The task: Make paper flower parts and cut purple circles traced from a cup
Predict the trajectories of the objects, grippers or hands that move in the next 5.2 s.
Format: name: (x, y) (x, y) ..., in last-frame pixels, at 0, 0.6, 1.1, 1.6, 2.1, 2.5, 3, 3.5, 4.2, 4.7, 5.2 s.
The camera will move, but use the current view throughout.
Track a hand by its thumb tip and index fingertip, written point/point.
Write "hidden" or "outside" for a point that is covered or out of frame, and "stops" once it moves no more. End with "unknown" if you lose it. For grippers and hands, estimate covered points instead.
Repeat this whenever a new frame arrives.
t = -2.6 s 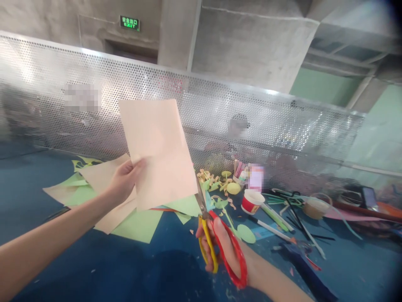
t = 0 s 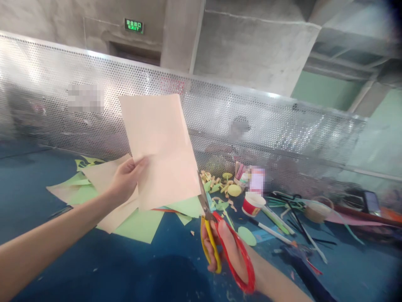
peach paper sheet: (160, 152) (159, 151) (160, 152) (171, 160) (171, 160) (174, 163) (175, 168) (174, 166) (178, 173) stops
red and yellow scissors: (217, 235) (217, 234) (218, 232) (223, 226) (227, 223) (228, 224) (226, 224) (228, 224) (230, 223) stops
left hand: (149, 161)/(152, 160) (149, 160)/(152, 159) (149, 161)/(152, 160) (157, 167)/(160, 165) (159, 170)/(164, 169) (160, 171)/(166, 170) (160, 172)/(165, 170) (159, 170)/(163, 169) (165, 177)/(169, 176) (167, 179)/(170, 178) (166, 179)/(171, 180)
right hand: (217, 218)/(208, 239) (214, 218)/(212, 245) (211, 220)/(211, 242) (218, 217)/(214, 237) (222, 211)/(215, 229) (223, 211)/(218, 233) (219, 212)/(217, 234) unknown

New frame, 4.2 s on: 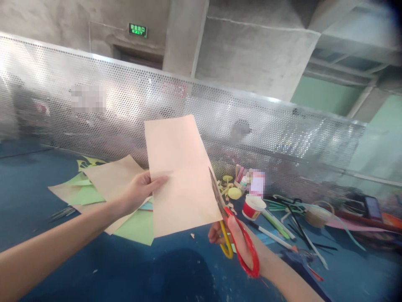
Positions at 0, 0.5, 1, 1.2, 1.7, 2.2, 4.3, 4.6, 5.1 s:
peach paper sheet: (180, 175) (181, 174) (181, 176) (181, 177) (180, 184) (183, 194) (191, 214) stops
left hand: (167, 179)/(171, 178) (169, 181)/(172, 180) (168, 181)/(172, 181) (168, 181)/(172, 181) (168, 180)/(171, 175) (173, 188)/(177, 188) (177, 198)/(184, 195) stops
right hand: (225, 216)/(215, 236) (224, 215)/(221, 237) (225, 213)/(223, 238) (225, 214)/(225, 239) (224, 214)/(223, 242) (226, 215)/(208, 214) (229, 216)/(209, 222) (227, 215)/(210, 226) (228, 215)/(212, 226)

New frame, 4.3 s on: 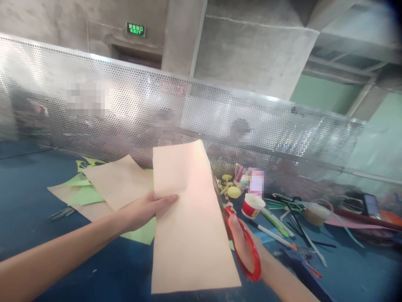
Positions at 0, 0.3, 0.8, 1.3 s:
peach paper sheet: (190, 213) (190, 214) (190, 214) (181, 209)
red and yellow scissors: (235, 226) (234, 227) (234, 225) (227, 226)
left hand: (175, 197)/(183, 194) (176, 197)/(183, 195) (176, 198)/(183, 195) (172, 190)/(178, 188)
right hand: (227, 215)/(208, 221) (226, 214)/(209, 225) (226, 213)/(210, 225) (226, 215)/(212, 231)

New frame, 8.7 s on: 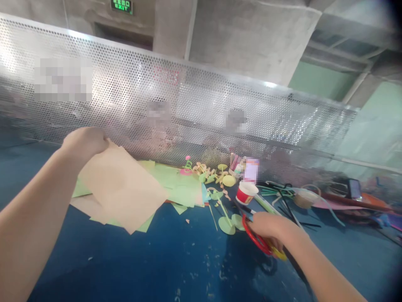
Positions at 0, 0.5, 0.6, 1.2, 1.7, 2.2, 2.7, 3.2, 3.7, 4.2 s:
narrow peach paper strip: hidden hidden (140, 126) (247, 211) (207, 209) (226, 196) (239, 206) (256, 209) (265, 213) (233, 228)
green paper stem with round base: (225, 217) (225, 217) (225, 217) (228, 219) (202, 217) (203, 216) (204, 238) (205, 251) (204, 225) (197, 226)
right hand: (244, 223)/(253, 232) (245, 226)/(254, 231) (238, 210)/(238, 210) (224, 201)/(221, 196) (206, 214)/(202, 214) (208, 214)/(205, 211) (237, 184)/(220, 198) (253, 177)/(241, 183) (247, 183)/(239, 189) (210, 208)/(207, 206)

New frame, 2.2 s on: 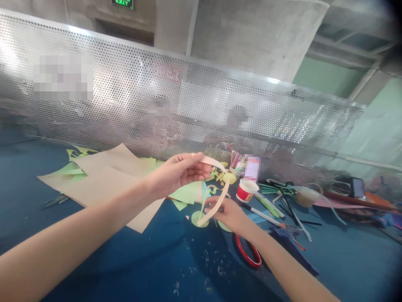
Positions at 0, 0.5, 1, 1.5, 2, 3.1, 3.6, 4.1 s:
narrow peach paper strip: (224, 191) (237, 201) (255, 205) (263, 209) (231, 224) (230, 268) (228, 269) (222, 264)
green paper stem with round base: (201, 211) (202, 233) (202, 245) (202, 220) (195, 221) (192, 222) stops
blue hot glue gun: (289, 243) (289, 243) (289, 243) (289, 243) (289, 243) (289, 243) (281, 235) (283, 210)
left hand: (202, 155)/(211, 165) (210, 172)/(211, 182) (202, 224)/(208, 228) (206, 222)/(208, 221) (200, 214)/(205, 214) (199, 207)/(201, 207) (195, 206)/(197, 204) (196, 205)/(196, 207)
right hand: (206, 210)/(204, 207) (236, 180)/(218, 194) (252, 173)/(240, 179) (245, 179)/(238, 185) (208, 204)/(205, 202) (223, 211)/(220, 216) (286, 244)/(284, 242) (278, 217)/(283, 219)

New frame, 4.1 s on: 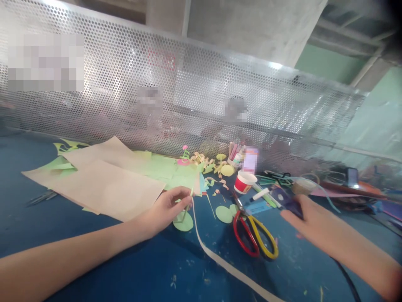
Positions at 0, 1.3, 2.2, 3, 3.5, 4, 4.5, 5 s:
narrow peach paper strip: (220, 261) (219, 262) (211, 258) (211, 258) (211, 258) (211, 258) (212, 259) (213, 244)
blue hot glue gun: (286, 201) (274, 196) (218, 210) (220, 210) (220, 211) (255, 206) (272, 223) (272, 228)
right hand: (279, 209)/(284, 211) (265, 197)/(270, 197) (213, 219)/(212, 223) (214, 221)/(225, 243) (212, 221)/(224, 242) (244, 214)/(246, 214) (263, 226)/(269, 227) (201, 205)/(197, 214)

